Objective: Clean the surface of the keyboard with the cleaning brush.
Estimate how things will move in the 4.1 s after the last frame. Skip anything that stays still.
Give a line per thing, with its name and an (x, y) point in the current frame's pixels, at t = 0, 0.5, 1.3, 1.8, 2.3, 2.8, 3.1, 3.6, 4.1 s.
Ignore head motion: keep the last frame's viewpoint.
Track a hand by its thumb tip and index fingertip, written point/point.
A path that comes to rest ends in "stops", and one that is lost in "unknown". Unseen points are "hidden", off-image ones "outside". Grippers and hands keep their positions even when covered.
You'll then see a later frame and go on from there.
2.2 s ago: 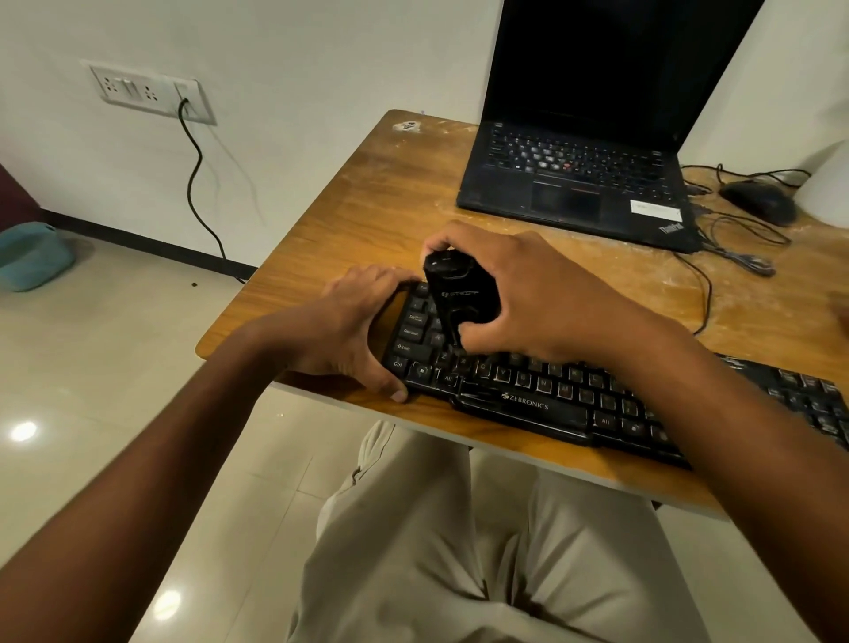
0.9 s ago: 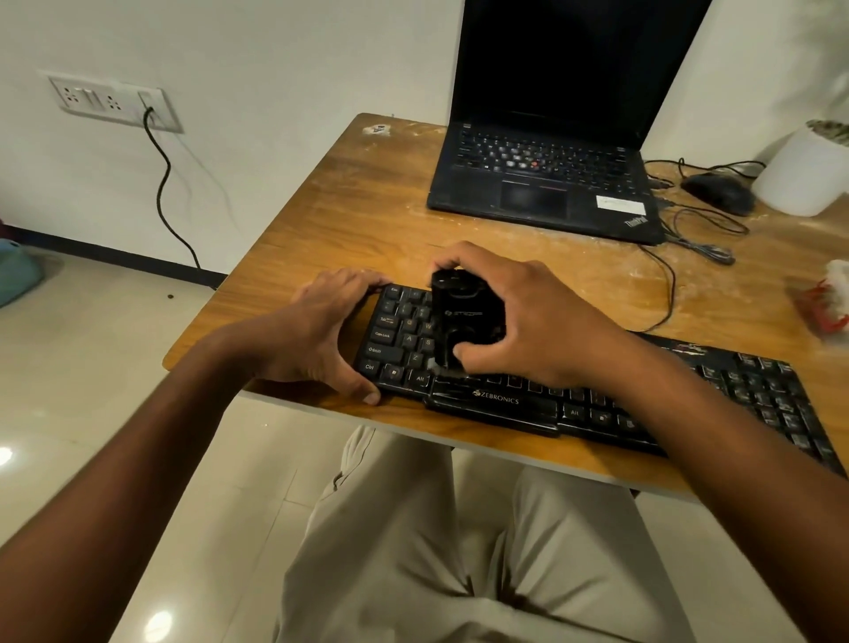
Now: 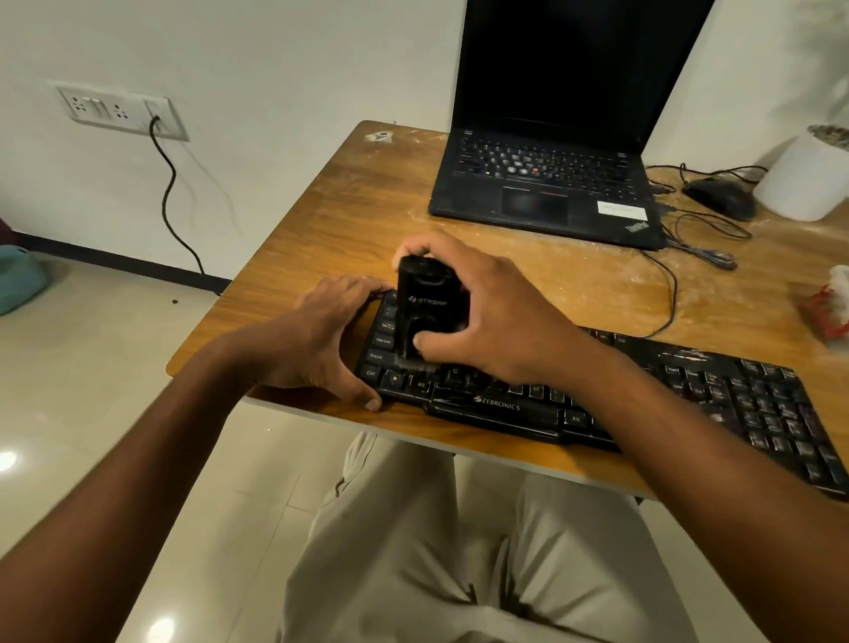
black cleaning brush: (431, 309) (437, 318) (494, 302) (457, 302) (394, 298) (385, 310) (449, 329) (466, 327) (474, 329)
left hand: (376, 407)/(397, 293) (378, 407)/(397, 288) (378, 407)/(396, 286) (377, 408)/(395, 286) (359, 400)/(394, 300) stops
right hand: (418, 343)/(401, 269) (425, 348)/(405, 274) (478, 340)/(459, 260) (439, 338)/(422, 259) (378, 336)/(361, 255) (367, 344)/(352, 267) (442, 361)/(403, 292) (455, 359)/(421, 287) (457, 363)/(431, 287)

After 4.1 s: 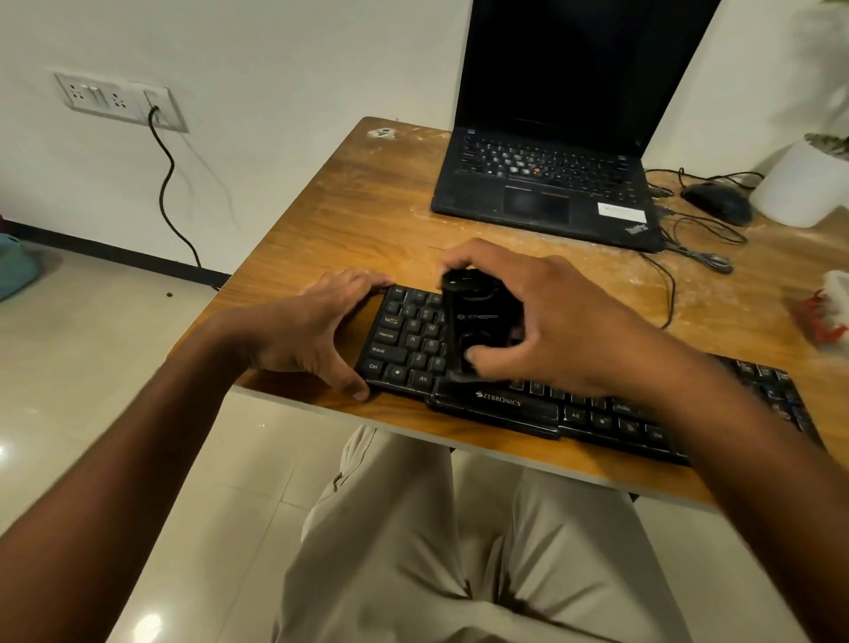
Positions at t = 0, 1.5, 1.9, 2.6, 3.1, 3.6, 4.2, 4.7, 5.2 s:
black cleaning brush: (479, 323) (423, 302) (421, 255) (423, 267) (447, 247) (457, 255) (466, 242) (454, 239) (475, 283)
right hand: (461, 357)/(437, 281) (401, 335)/(390, 258) (405, 282)/(401, 214) (404, 295)/(398, 226) (430, 274)/(430, 206) (439, 283)/(437, 211) (450, 268)/(445, 205) (442, 265)/(432, 203) (457, 312)/(452, 241)

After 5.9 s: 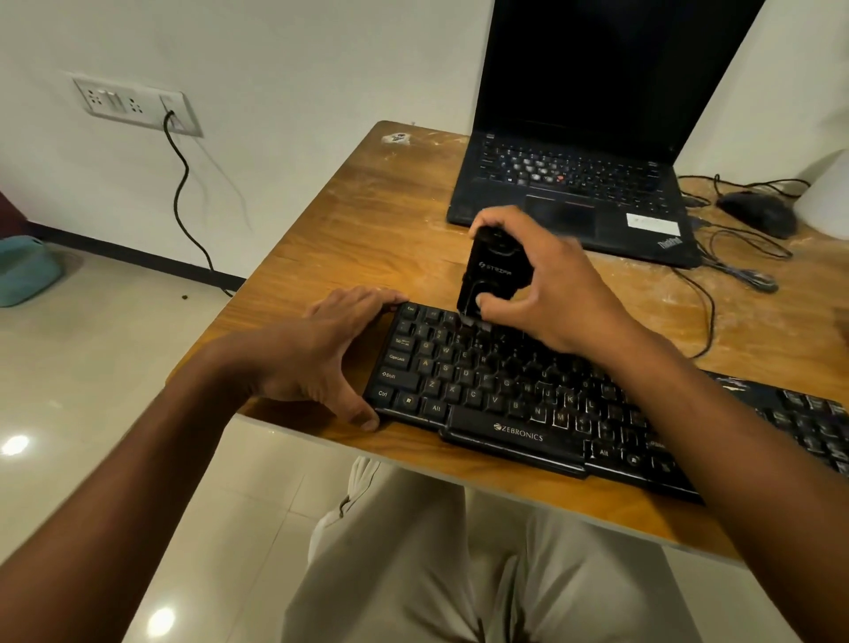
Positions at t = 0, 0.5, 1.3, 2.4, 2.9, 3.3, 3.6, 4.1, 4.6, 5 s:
black cleaning brush: (495, 272) (510, 316) (493, 275) (439, 262) (457, 258) (445, 280) (486, 267) (496, 275) (592, 271) (576, 271)
left hand: (374, 428)/(411, 295) (373, 429)/(409, 296) (373, 428)/(411, 295) (372, 425)/(409, 291) (374, 426)/(410, 292) (372, 427)/(410, 296) (371, 426)/(409, 296) (371, 424)/(409, 294) (371, 429)/(413, 297) (449, 441)/(485, 289)
right hand: (478, 303)/(473, 232) (489, 348)/(482, 274) (475, 302)/(472, 232) (423, 286)/(421, 215) (440, 283)/(437, 216) (431, 305)/(423, 236) (472, 297)/(450, 217) (485, 303)/(460, 229) (568, 303)/(565, 224) (552, 302)/(555, 224)

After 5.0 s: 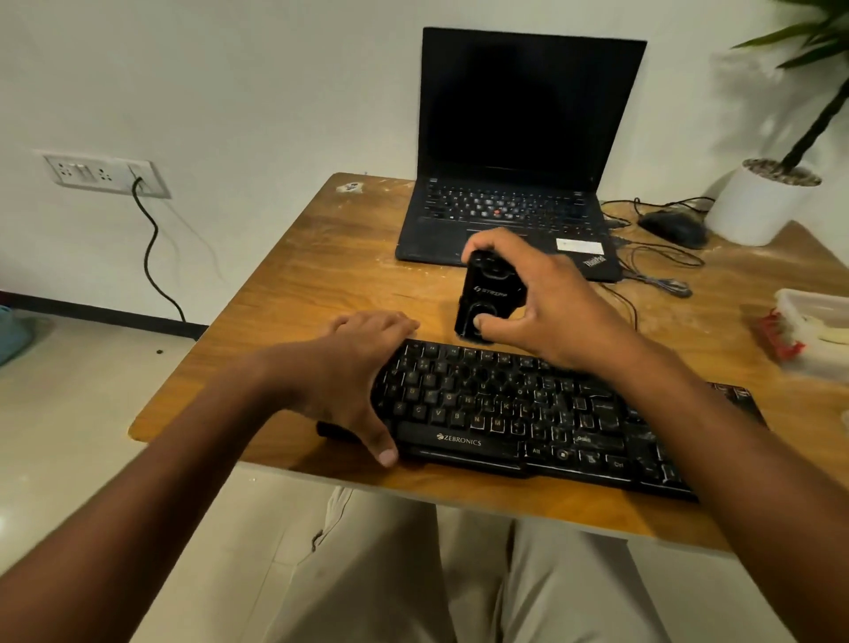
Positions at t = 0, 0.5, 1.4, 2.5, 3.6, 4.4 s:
black cleaning brush: (490, 294) (514, 316) (463, 304) (486, 313) (517, 315) (462, 302)
left hand: (395, 457)/(424, 317) (399, 462)/(431, 339) stops
right hand: (475, 322)/(465, 257) (504, 342)/(478, 286) (454, 337)/(440, 272) (474, 347)/(459, 280) (509, 352)/(487, 284) (449, 336)/(439, 266)

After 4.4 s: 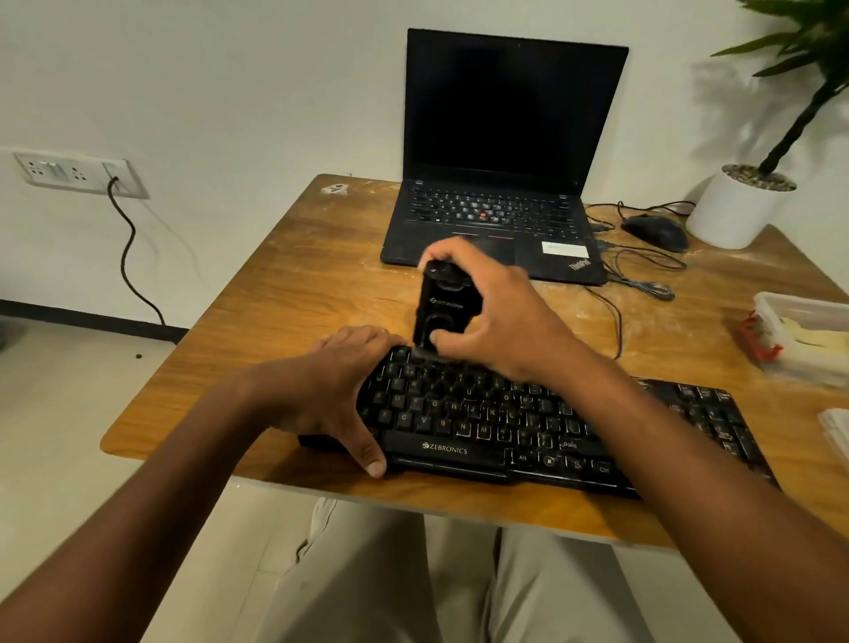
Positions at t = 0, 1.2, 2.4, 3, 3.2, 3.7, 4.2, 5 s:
black cleaning brush: (447, 308) (450, 353) (480, 373) (511, 376) (500, 343) (498, 350) (528, 359) (447, 325)
right hand: (434, 342)/(423, 271) (436, 382)/(418, 314) (467, 401)/(449, 334) (498, 411)/(475, 341) (485, 380)/(469, 304) (485, 387)/(462, 314) (515, 395)/(490, 324) (437, 359)/(424, 292)

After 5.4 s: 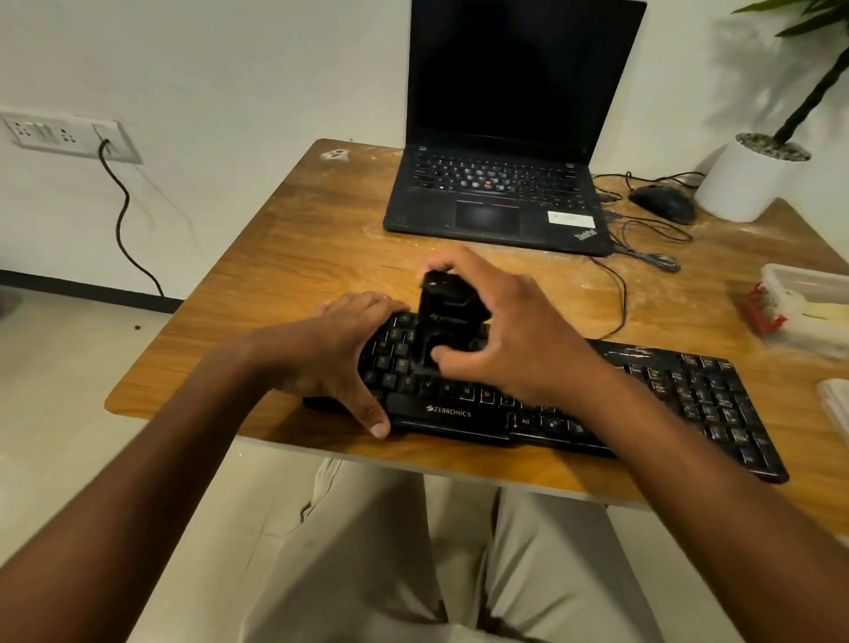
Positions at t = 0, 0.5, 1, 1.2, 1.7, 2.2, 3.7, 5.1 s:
black cleaning brush: (448, 322) (478, 341) (493, 336) (441, 369) (500, 373) (506, 268) (565, 276) (626, 316)
right hand: (434, 353)/(424, 280) (462, 369)/(451, 296) (477, 370)/(459, 295) (427, 399)/(407, 328) (481, 407)/(466, 336) (486, 299)/(487, 225) (548, 311)/(541, 241) (615, 349)/(593, 279)

